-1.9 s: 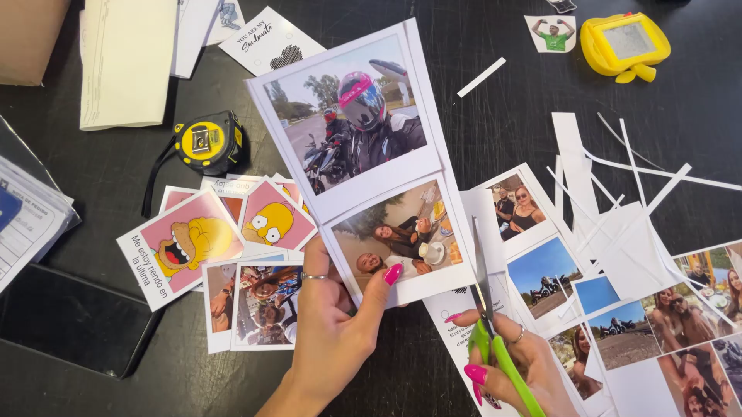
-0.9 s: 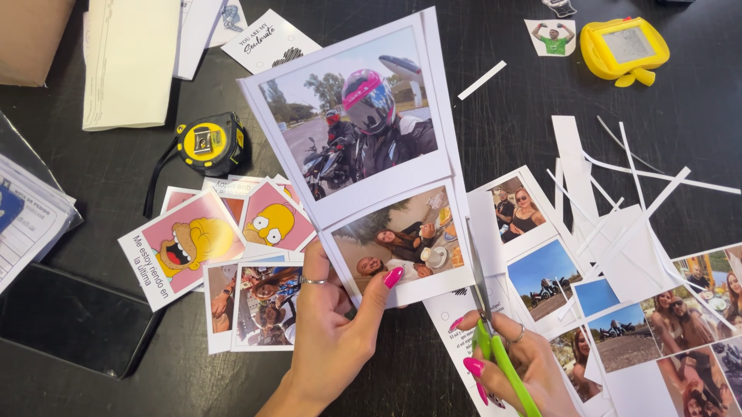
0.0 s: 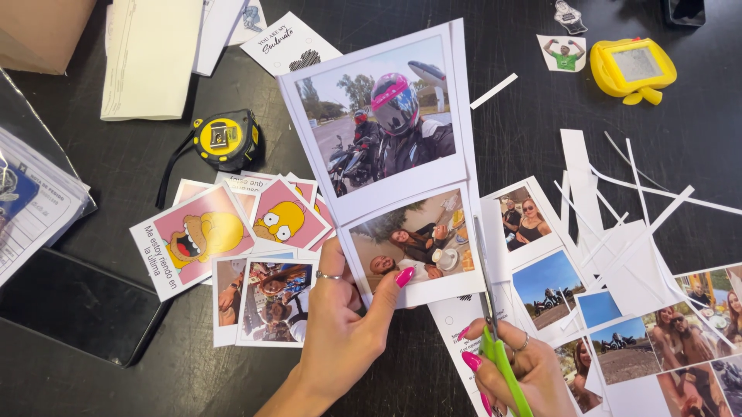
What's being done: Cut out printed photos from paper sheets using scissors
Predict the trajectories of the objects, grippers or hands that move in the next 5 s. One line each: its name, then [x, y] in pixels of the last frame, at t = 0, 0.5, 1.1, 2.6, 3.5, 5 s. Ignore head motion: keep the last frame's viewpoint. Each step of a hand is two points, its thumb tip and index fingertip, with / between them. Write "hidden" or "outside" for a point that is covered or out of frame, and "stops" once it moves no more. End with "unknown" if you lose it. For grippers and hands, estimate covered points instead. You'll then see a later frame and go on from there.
green-handled scissors: [492, 327] [493, 325] [507, 331] [508, 337] [534, 325] [528, 311]
paper strip with two printed photos (motorcyclists and café couple): [390, 171] [392, 175] [429, 206] [431, 208] [468, 243] [464, 241]
left hand: [402, 275]/[379, 231] [402, 276]/[381, 235] [423, 293]/[416, 267] [422, 291]/[414, 266] [446, 317]/[446, 284] [442, 314]/[440, 275]
right hand: [473, 367]/[463, 340] [474, 365]/[465, 344] [475, 353]/[475, 313] [479, 356]/[471, 321] [487, 352]/[500, 306] [479, 347]/[488, 312]

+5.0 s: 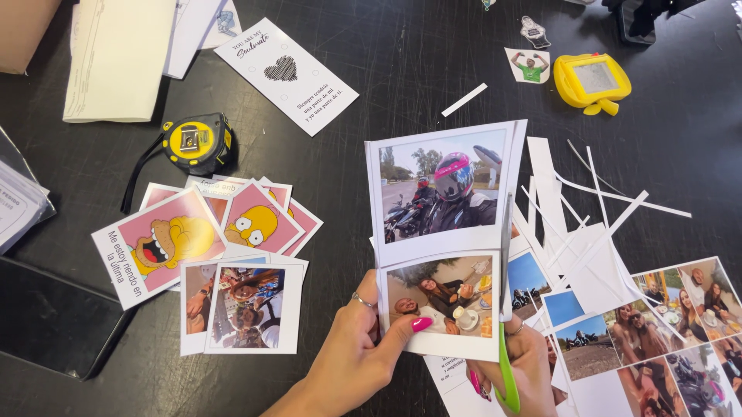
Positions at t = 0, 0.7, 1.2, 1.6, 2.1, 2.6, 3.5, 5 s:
green-handled scissors: [504, 313] [501, 313] [526, 308] [525, 302] [522, 298] [523, 298] [510, 291] [449, 340]
paper strip with two printed photos (motorcyclists and café couple): [442, 246] [440, 246] [474, 286] [471, 285] [471, 284] [471, 283] [428, 239] [318, 181]
left hand: [421, 317]/[419, 280] [423, 317]/[420, 283] [446, 344]/[448, 300] [441, 342]/[443, 301] [444, 341]/[443, 299] [445, 339]/[446, 301] [418, 304]/[411, 267] [351, 265]/[318, 219]
right hand: [458, 350]/[466, 315] [455, 347]/[462, 326] [484, 340]/[482, 303] [476, 349]/[487, 315] [475, 346]/[491, 321] [471, 337]/[480, 301] [481, 315]/[474, 295] [427, 391]/[416, 333]

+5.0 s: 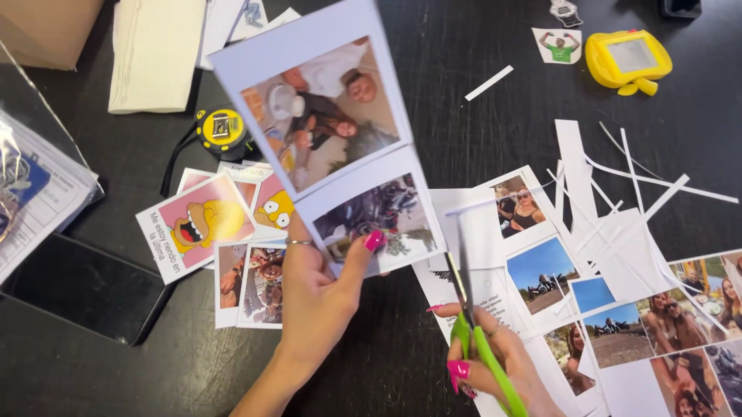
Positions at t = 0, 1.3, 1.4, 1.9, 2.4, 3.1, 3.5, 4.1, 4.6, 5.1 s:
green-handled scissors: [471, 319] [476, 318] [476, 318] [516, 304] [602, 269] [513, 306] [516, 292] [512, 293] [576, 272] [549, 280]
paper strip with two printed photos (motorcyclists and café couple): [342, 156] [372, 171] [372, 170] [424, 232] [442, 269] [410, 264] [400, 267] [398, 270] [411, 252] [433, 209]
left hand: [373, 237]/[342, 194] [389, 251]/[366, 203] [389, 253]/[366, 202] [441, 313]/[438, 330] [481, 343]/[464, 285] [450, 297]/[467, 356] [442, 298]/[454, 355] [442, 299]/[451, 356] [423, 304]/[407, 336] [441, 290]/[432, 278]
right hand: [448, 366]/[437, 312] [456, 360]/[443, 313] [455, 358]/[444, 313] [473, 342]/[478, 303] [534, 294]/[555, 260] [473, 326]/[464, 301] [476, 316]/[469, 285] [472, 315]/[474, 281] [547, 290]/[527, 274] [499, 313]/[504, 283]

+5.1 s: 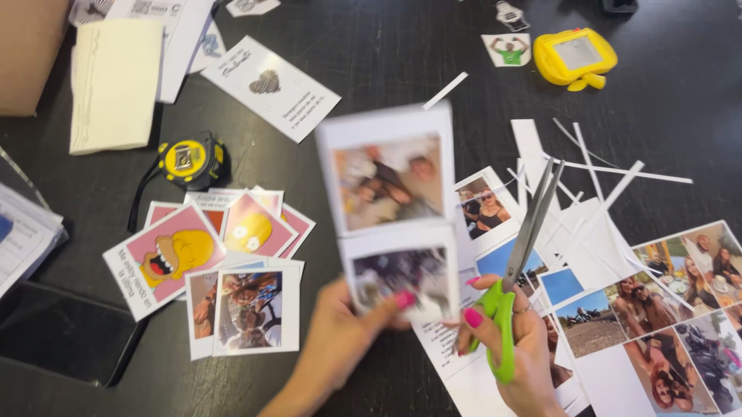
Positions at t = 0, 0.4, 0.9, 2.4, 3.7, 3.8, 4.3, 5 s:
green-handled scissors: [510, 278] [442, 320] [441, 316] [443, 319] [444, 319] [444, 319] [449, 322] [470, 314]
paper strip with two printed photos (motorcyclists and café couple): [394, 220] [328, 179] [340, 180] [339, 182] [341, 183] [342, 183] [341, 192] [399, 220]
left hand: [408, 299]/[400, 288] [363, 267]/[360, 264] [367, 268]/[365, 265] [367, 269]/[365, 263] [366, 270]/[368, 267] [366, 270]/[366, 269] [356, 273]/[335, 220] [368, 283]/[373, 256]
right hand: [466, 315]/[470, 286] [422, 364]/[413, 317] [420, 360]/[414, 317] [424, 359]/[416, 322] [420, 348]/[416, 334] [420, 348]/[416, 334] [421, 343]/[421, 334] [434, 338]/[438, 296]

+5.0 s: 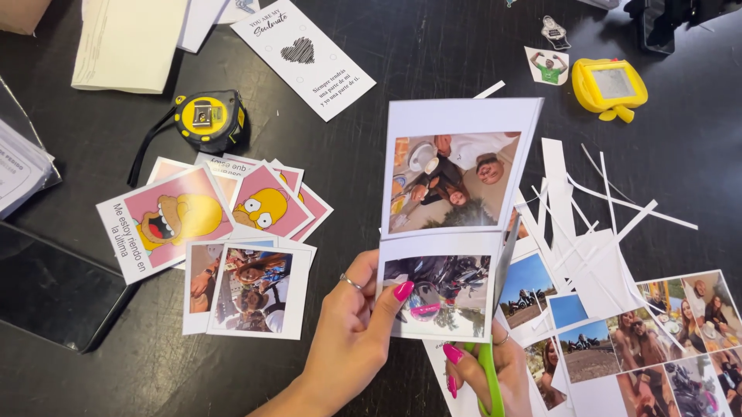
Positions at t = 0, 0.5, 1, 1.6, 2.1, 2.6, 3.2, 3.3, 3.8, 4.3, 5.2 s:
green-handled scissors: [487, 330] [487, 338] [487, 338] [508, 318] [516, 310] [515, 307] [513, 315] [513, 315] [533, 311] [531, 308] [514, 326]
paper strip with two printed photos (motorcyclists and café couple): [448, 226] [449, 228] [447, 229] [466, 261] [473, 269] [474, 271] [473, 271] [473, 272] [486, 294] [480, 294] [473, 283]
left hand: [405, 288]/[412, 259] [408, 290]/[414, 258] [408, 290]/[413, 258] [424, 309]/[434, 276] [430, 317]/[436, 277] [431, 317]/[439, 280] [431, 317]/[436, 278] [432, 318]/[437, 279] [442, 335]/[444, 295] [439, 336]/[434, 295] [439, 324]/[446, 291]
right hand: [447, 350]/[452, 307] [451, 349]/[454, 310] [452, 350]/[448, 312] [461, 351]/[470, 301] [452, 358]/[477, 296] [447, 350]/[478, 298] [446, 349]/[472, 301] [444, 350]/[473, 300] [474, 343]/[494, 290] [468, 343]/[489, 287] [456, 337]/[464, 299]

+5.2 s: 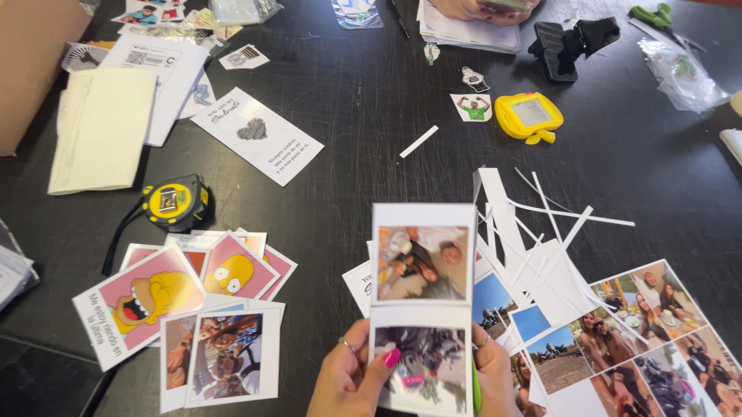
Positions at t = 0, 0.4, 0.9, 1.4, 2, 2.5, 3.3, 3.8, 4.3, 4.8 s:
green-handled scissors: [477, 342] [468, 320] [526, 292] [509, 286] [526, 295] [525, 296] [558, 314] [412, 382] [385, 373] [379, 363]
paper strip with two printed photos (motorcyclists and café couple): [422, 307] [351, 273] [370, 311] [391, 325] [409, 309] [412, 319] [408, 308] [319, 268] [340, 284] [337, 285]
left hand: [396, 350]/[402, 318] [370, 332]/[360, 302] [388, 328]/[367, 289] [401, 347]/[387, 302] [332, 311]/[331, 287] [344, 343]/[337, 317] [371, 338]/[362, 306] [297, 315]/[288, 286] [315, 328]/[318, 307] [309, 329]/[314, 297]
right hand: [424, 362]/[430, 324] [424, 363]/[436, 324] [490, 312]/[489, 286] [456, 320]/[479, 283] [485, 321]/[500, 288] [492, 325]/[505, 291] [490, 335]/[526, 304] outside/[378, 401] outside/[356, 370] [356, 416]/[356, 364]

